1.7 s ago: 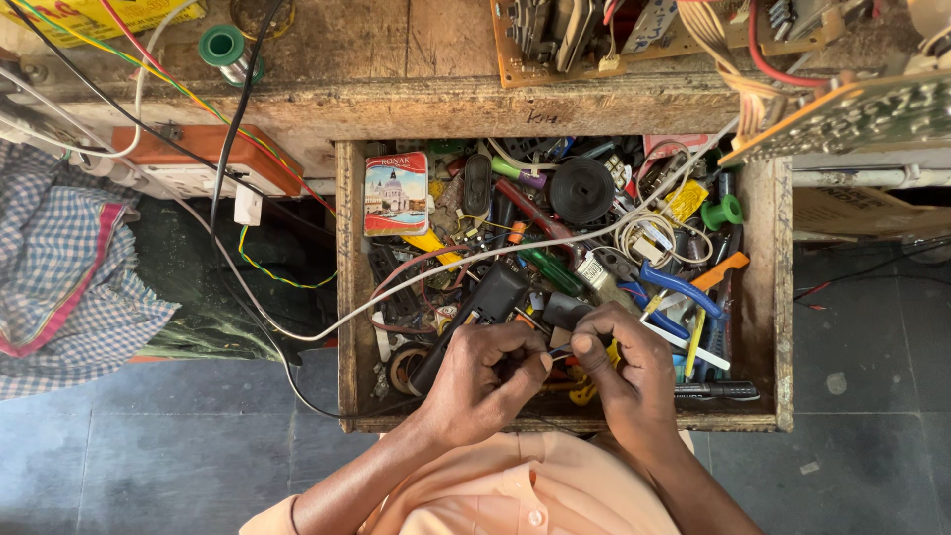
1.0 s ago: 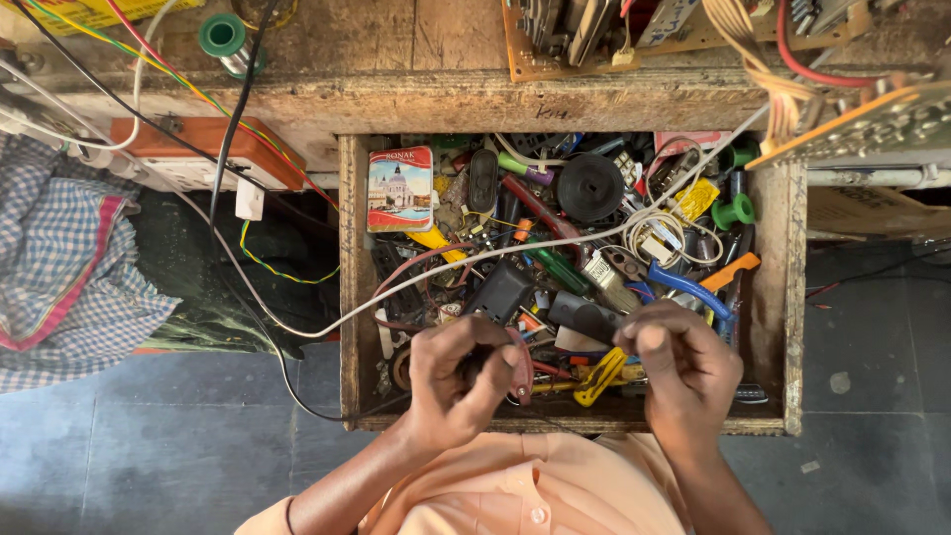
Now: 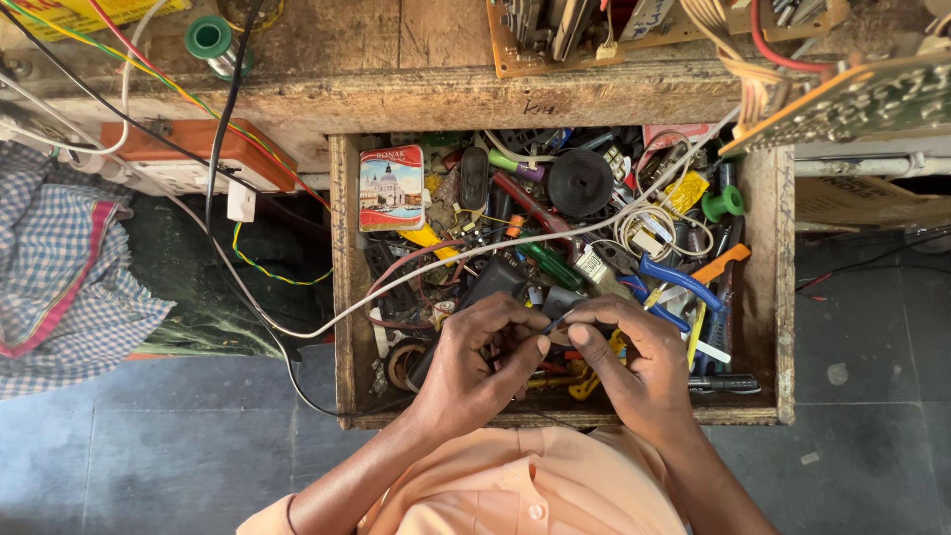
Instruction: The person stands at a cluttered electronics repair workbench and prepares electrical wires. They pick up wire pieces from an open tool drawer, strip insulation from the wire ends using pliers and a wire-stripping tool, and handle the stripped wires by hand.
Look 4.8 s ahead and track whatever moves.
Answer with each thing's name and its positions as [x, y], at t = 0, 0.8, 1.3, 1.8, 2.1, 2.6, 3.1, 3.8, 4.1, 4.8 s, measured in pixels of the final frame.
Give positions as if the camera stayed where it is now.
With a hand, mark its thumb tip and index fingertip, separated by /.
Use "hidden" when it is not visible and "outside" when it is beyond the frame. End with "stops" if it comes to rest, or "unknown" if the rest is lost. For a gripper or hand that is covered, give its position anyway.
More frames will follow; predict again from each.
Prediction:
black cable with blue and brown wire ends: [551, 327] [538, 335] [545, 331] [543, 330] [514, 310] [509, 302] stops
blue-handled pliers: [651, 275] [651, 275] [651, 275] [651, 275] [651, 275] [651, 275] [652, 286] [656, 290] [688, 322] [581, 367]
left hand: [539, 345]/[543, 335] [508, 320]/[540, 330] [541, 351]/[542, 343] [531, 337]/[527, 336] [514, 326]/[512, 337] [510, 315]/[511, 329] [502, 315]/[516, 320] [510, 312]/[518, 315] [508, 311]/[518, 324] [507, 310]/[529, 303]
right hand: [573, 331]/[573, 317] [574, 324]/[573, 315] [565, 338]/[571, 324] [579, 335]/[578, 323] [736, 301]/[728, 293] [679, 289]/[697, 260] [655, 300]/[661, 269] [658, 309]/[649, 282] [726, 340]/[708, 315] [609, 370]/[602, 346]

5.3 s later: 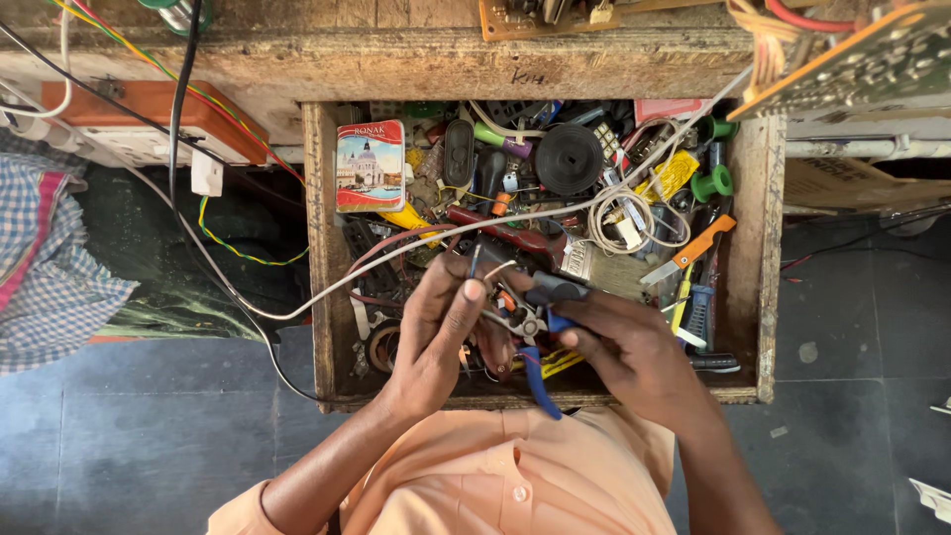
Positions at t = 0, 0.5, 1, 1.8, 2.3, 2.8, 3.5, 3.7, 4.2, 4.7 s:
black cable with blue and brown wire ends: [474, 272] [450, 269] [451, 277] [464, 268] [474, 279] [473, 282] [475, 278] [476, 285] stops
blue-handled pliers: [541, 336] [544, 319] [547, 305] [526, 300] [520, 305] stops
left hand: [466, 284]/[487, 281] [446, 283]/[475, 269] [449, 288]/[452, 293] [468, 278]/[473, 275] [486, 291]/[476, 303] stops
right hand: [562, 338]/[561, 309] [556, 361]/[560, 290] [537, 338]/[554, 302] [534, 332]/[516, 328] [529, 335]/[513, 335] [531, 333]/[523, 342] stops

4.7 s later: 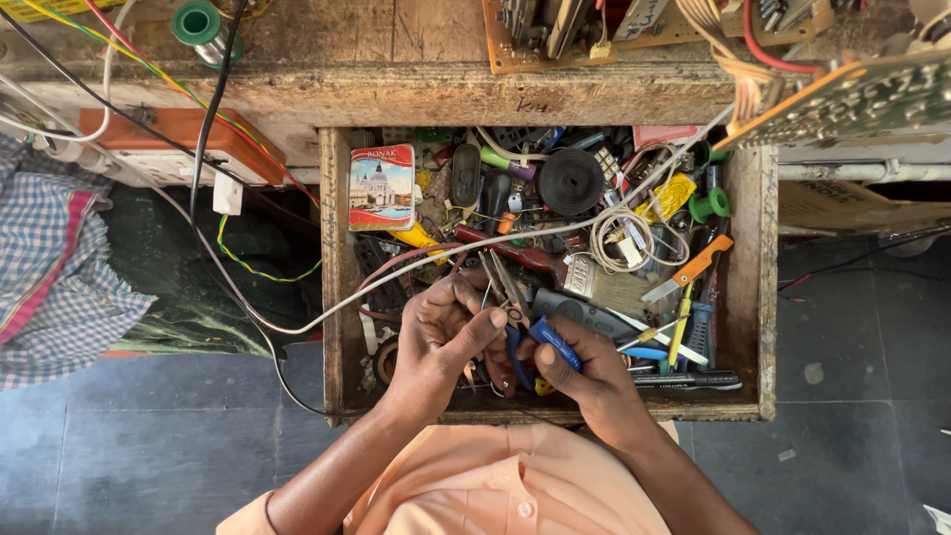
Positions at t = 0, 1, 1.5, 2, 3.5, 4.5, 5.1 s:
black cable with blue and brown wire ends: [484, 303] [483, 302] [482, 301] [498, 313] stops
left hand: [494, 314]/[478, 324] [496, 314]/[477, 321] [494, 315]/[477, 322] [507, 324]/[487, 335] [507, 327]/[494, 338] [504, 326]/[486, 335] [507, 333]/[486, 339]
right hand: [542, 350]/[528, 359] [540, 351]/[523, 358] [535, 351]/[520, 348] [509, 362]/[497, 321] [504, 352]/[497, 325] [509, 357]/[496, 359] [512, 351]/[500, 334]

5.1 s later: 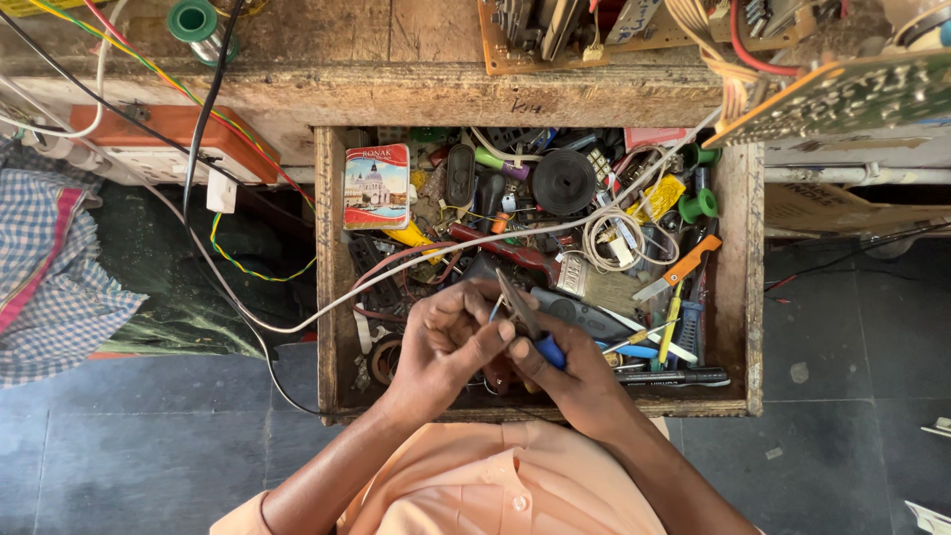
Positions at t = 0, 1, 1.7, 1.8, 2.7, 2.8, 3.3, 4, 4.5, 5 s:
black cable with blue and brown wire ends: [495, 312] [505, 295] [508, 336] stops
blue-handled pliers: [533, 331] [580, 317] [539, 339] [539, 340] [536, 342] [535, 342] [534, 341] [538, 341] [530, 340] [529, 343]
left hand: [503, 329]/[482, 336] [496, 305]/[508, 320] [507, 323]/[502, 340] [508, 324]/[496, 346] [511, 330]/[491, 348] [512, 327]/[494, 345] [509, 327]/[490, 347] [510, 335]/[501, 353] [505, 328]/[490, 346] [502, 329]/[486, 343]
right hand: [508, 347]/[495, 330] [553, 328]/[544, 301] [516, 355]/[505, 344] [518, 353]/[505, 336] [517, 360]/[511, 368] [518, 359]/[509, 366] [513, 358]/[500, 358] [509, 355]/[500, 348] [506, 355]/[497, 338] [503, 358]/[502, 350]

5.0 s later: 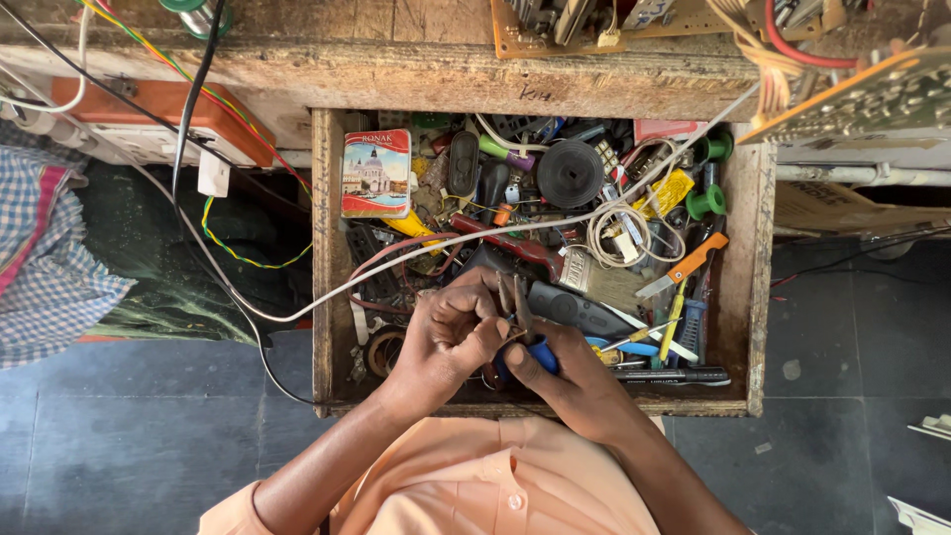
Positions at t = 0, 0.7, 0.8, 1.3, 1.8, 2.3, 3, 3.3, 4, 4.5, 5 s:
black cable with blue and brown wire ends: [507, 337] [507, 338] [506, 338] [505, 335] [507, 342] [505, 345] [506, 344] [519, 345] [490, 300] [455, 288] [463, 294]
blue-handled pliers: [529, 339] [530, 338] [528, 338] [524, 339] [522, 340] [522, 340] [527, 339] [539, 341] [588, 327] [658, 290] [589, 260]
left hand: [503, 326]/[486, 339] [505, 325]/[487, 345] [507, 328]/[488, 345] [504, 327]/[487, 343] [503, 334]/[485, 347] [500, 336]/[480, 347] [499, 335]/[478, 348] [509, 345]/[491, 356] [480, 314]/[486, 320] [446, 297]/[447, 288] [455, 305]/[453, 296]
right hand: [502, 354]/[501, 345] [509, 355]/[502, 368] [510, 358]/[503, 362] [511, 357]/[510, 378] [501, 358]/[502, 353] [498, 359]/[502, 352] [495, 359]/[501, 363] [504, 355]/[508, 322] [554, 332]/[551, 312] [634, 299]/[665, 261] [578, 299]/[595, 232]

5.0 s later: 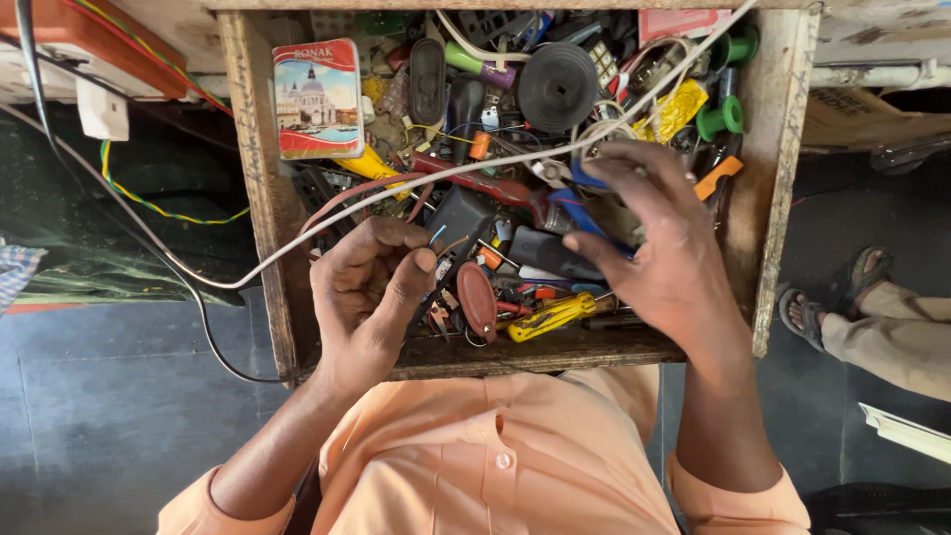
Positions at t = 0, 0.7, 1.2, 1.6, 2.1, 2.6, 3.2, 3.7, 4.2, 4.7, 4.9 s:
black cable with blue and brown wire ends: [435, 244] [443, 242] [447, 245] [450, 244] [453, 244] [457, 248] [448, 235] [443, 235] [471, 247] [492, 282] [497, 289]
green-handled wire stripper: hidden hidden hidden hidden hidden [681, 241] [711, 205] [565, 246] [572, 238] [579, 270] [582, 268]
orange-handled knife: [712, 178] [712, 178] [677, 127] [677, 145] stops
left hand: [427, 257]/[425, 246] [434, 258]/[435, 250] [438, 260]/[439, 254] [437, 262]/[440, 257] [444, 260]/[444, 259] [449, 264]/[444, 269] [445, 250]/[442, 256] [423, 246]/[440, 252] [456, 262]/[461, 278] [490, 292]/[488, 308] [491, 302]/[494, 309]
right hand: [570, 242]/[589, 162] [696, 258]/[693, 238] [669, 232]/[652, 178] [649, 245]/[684, 220] [670, 242]/[680, 240] [650, 244]/[682, 246] [728, 211]/[752, 190] [557, 276]/[567, 234] [551, 262]/[541, 218] [518, 286]/[536, 257] [523, 286]/[541, 258]

